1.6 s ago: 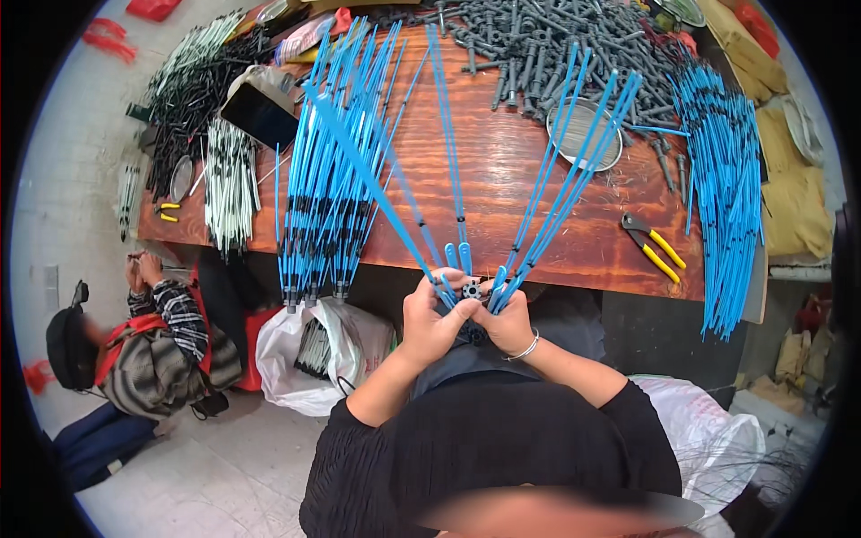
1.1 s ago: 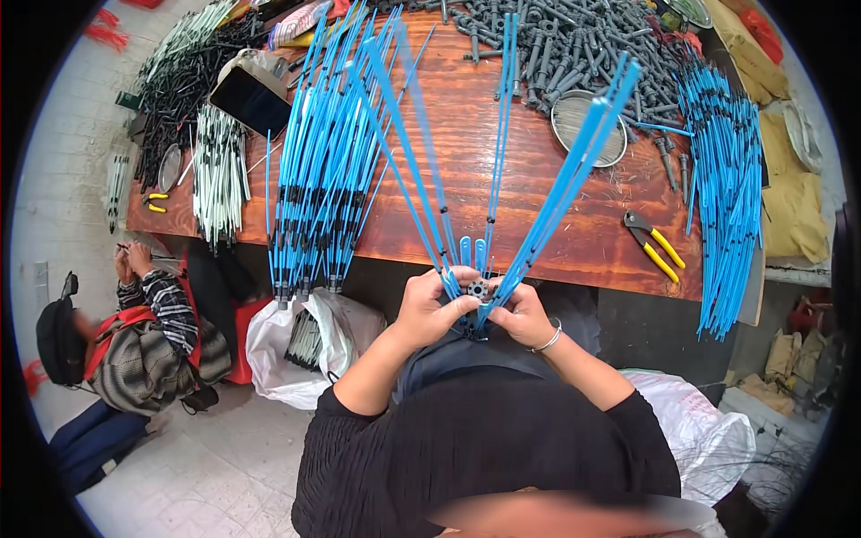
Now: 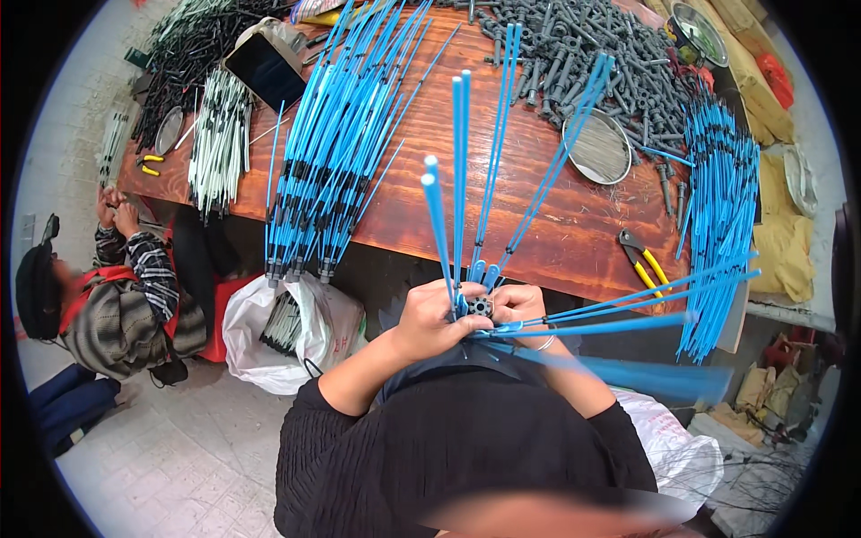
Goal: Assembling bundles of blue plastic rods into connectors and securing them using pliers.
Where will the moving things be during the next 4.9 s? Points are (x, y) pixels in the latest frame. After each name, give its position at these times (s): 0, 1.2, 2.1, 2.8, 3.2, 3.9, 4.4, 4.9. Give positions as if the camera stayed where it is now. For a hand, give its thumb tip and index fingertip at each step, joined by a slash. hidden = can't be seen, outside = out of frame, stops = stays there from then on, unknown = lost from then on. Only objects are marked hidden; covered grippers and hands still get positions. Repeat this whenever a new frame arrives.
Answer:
blue rod assembly with grey hub: (484, 296) (478, 289) (481, 275) (485, 296) (483, 300) (473, 308) stops
yellow-handled pliers: (643, 261) (643, 261) (639, 262) (540, 327) (544, 326) (536, 326) (528, 328) (545, 354)
left hand: (488, 322)/(480, 295) (474, 316)/(460, 287) (490, 301)/(484, 295) (515, 327)/(500, 307) (508, 333)/(499, 307) (493, 356)/(498, 308) (497, 348)/(493, 309) (492, 353)/(492, 315)
right hand: (488, 314)/(490, 317) (483, 313)/(485, 308) (648, 292)/(657, 273) (551, 348)/(546, 325) (555, 343)/(552, 331) (545, 345)/(541, 335) (539, 345)/(535, 325) (543, 382)/(538, 383)

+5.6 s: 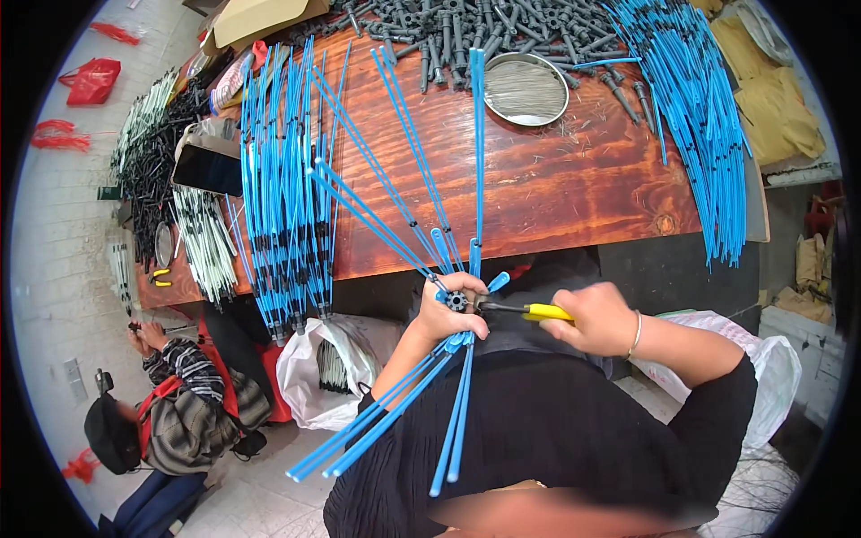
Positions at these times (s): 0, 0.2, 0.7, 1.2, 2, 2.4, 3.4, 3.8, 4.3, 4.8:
blue rod assembly with grey hub: (455, 299) (459, 300) (460, 296) (465, 298) (499, 263) (448, 176) hidden hidden hidden hidden
yellow-handled pliers: (534, 311) (545, 325) (538, 306) (530, 295) (554, 282) (612, 188) (622, 193) stops
bunch of blue rods with black joints: hidden hidden hidden hidden hidden hidden hidden hidden (673, 88) (580, 143)
left hand: (494, 328)/(482, 297) (498, 329)/(486, 298) (498, 322)/(483, 297) (504, 317)/(480, 291) (518, 289)/(496, 268) (451, 202)/(416, 191) (360, 158)/(353, 136) (392, 159)/(389, 136) (490, 159)/(489, 138) (480, 93)/(484, 82)
right hand: (547, 337)/(553, 311) (552, 342)/(554, 335) (560, 353)/(546, 350) (565, 300)/(545, 270) (571, 285)/(576, 271) (617, 201)/(633, 185) (658, 155)/(661, 158) (669, 131)/(670, 139) (674, 91)/(677, 104) (635, 208)/(632, 218)

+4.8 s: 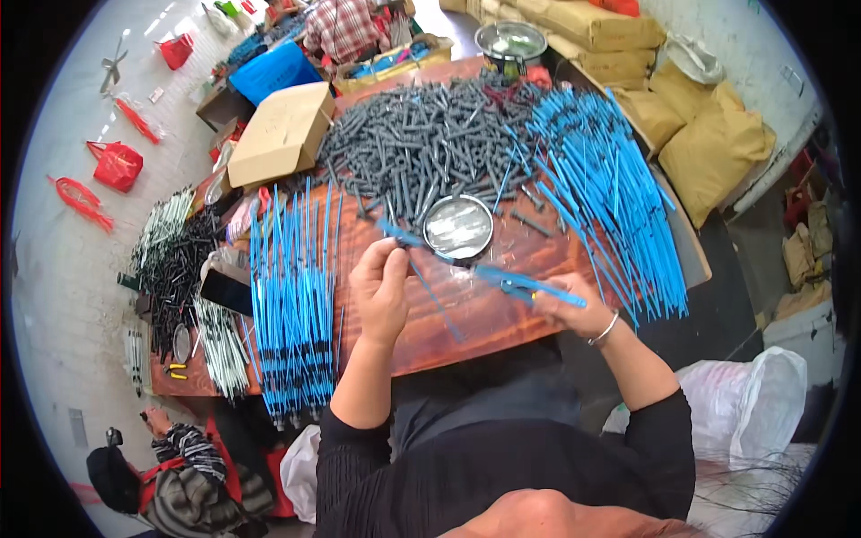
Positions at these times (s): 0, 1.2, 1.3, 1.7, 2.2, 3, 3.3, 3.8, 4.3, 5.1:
bunch of blue rods with black joints: (478, 270) (342, 318) (355, 317) (374, 325) (355, 324) (378, 317) (409, 305) (403, 312) (414, 303) (394, 315)
left hand: (402, 252)/(405, 243) (311, 275)/(312, 266) (325, 268)/(327, 259) (335, 326)/(340, 320) (336, 298)/(341, 290) (351, 290)/(352, 283) (388, 275)/(392, 268) (375, 290)/(379, 279) (390, 287)/(390, 270) (371, 294)/(373, 285)
right hand: (537, 305)/(540, 314) (585, 261)/(583, 259) (570, 300)/(568, 300) (541, 183)/(543, 186) (531, 164)/(530, 159) (530, 198)/(529, 189) (473, 315)/(469, 299) (592, 154)/(593, 157) (478, 245)/(481, 242) (587, 130)/(593, 129)

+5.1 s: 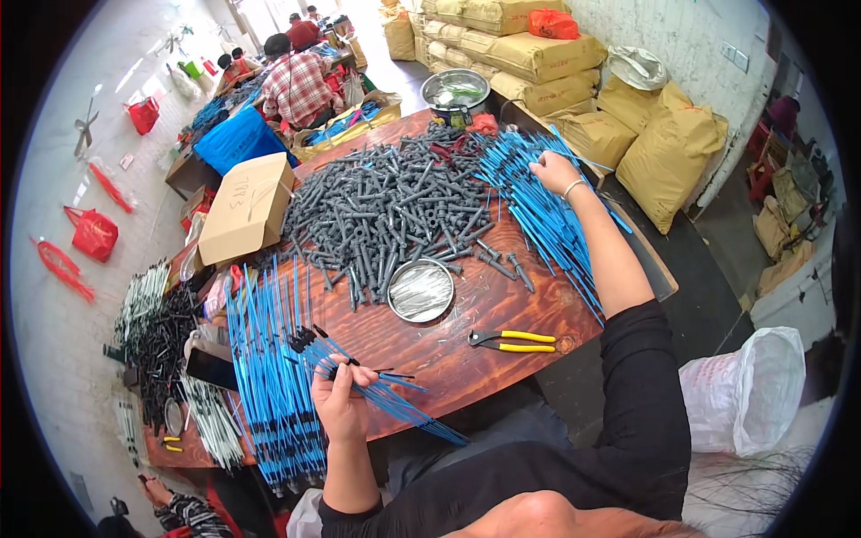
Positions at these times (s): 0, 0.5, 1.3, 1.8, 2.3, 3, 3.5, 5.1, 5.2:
bunch of blue rods with black joints: (366, 382) (360, 378) (360, 390) (366, 380) (359, 375) (416, 405) (472, 436) (420, 409) (419, 410)
left hand: (342, 365)/(343, 357) (356, 363)/(357, 350) (339, 376)/(338, 366) (364, 365)/(364, 350) (329, 350)/(356, 336) (441, 452)/(442, 430) (484, 456)/(490, 450) (435, 418)/(439, 405) (434, 418)/(439, 405)
right hand: (537, 166)/(543, 164) (533, 140)/(541, 146) (403, 325)/(407, 323) (534, 164)/(535, 163) (419, 347)/(421, 330) (436, 441)/(400, 390) (479, 433)/(468, 422) (450, 394)/(436, 392) (449, 395)/(435, 392)

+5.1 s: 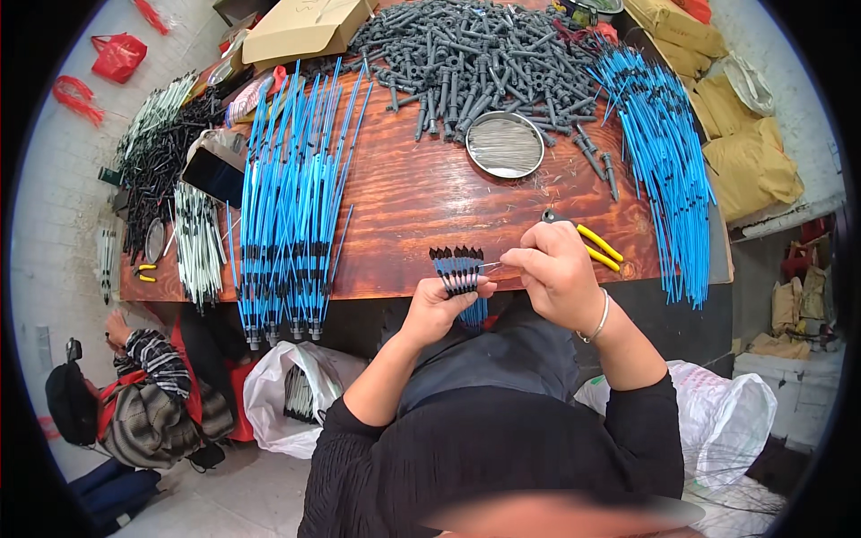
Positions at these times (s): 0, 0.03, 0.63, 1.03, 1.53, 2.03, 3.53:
thin metal wire: (490, 265) (489, 265) (477, 271) (481, 272) (478, 271) (478, 270) (489, 284)
left hand: (475, 294)/(487, 281) (475, 294)/(487, 281) (478, 297)/(490, 283) (481, 295)/(493, 281) (484, 297)/(497, 285) (485, 297)/(496, 286) (452, 285)/(487, 289)
right hand: (526, 269)/(514, 259) (525, 269)/(514, 259) (512, 274)/(494, 265) (512, 273)/(495, 264) (503, 279)/(484, 264) (509, 276)/(485, 264) (528, 240)/(519, 235)

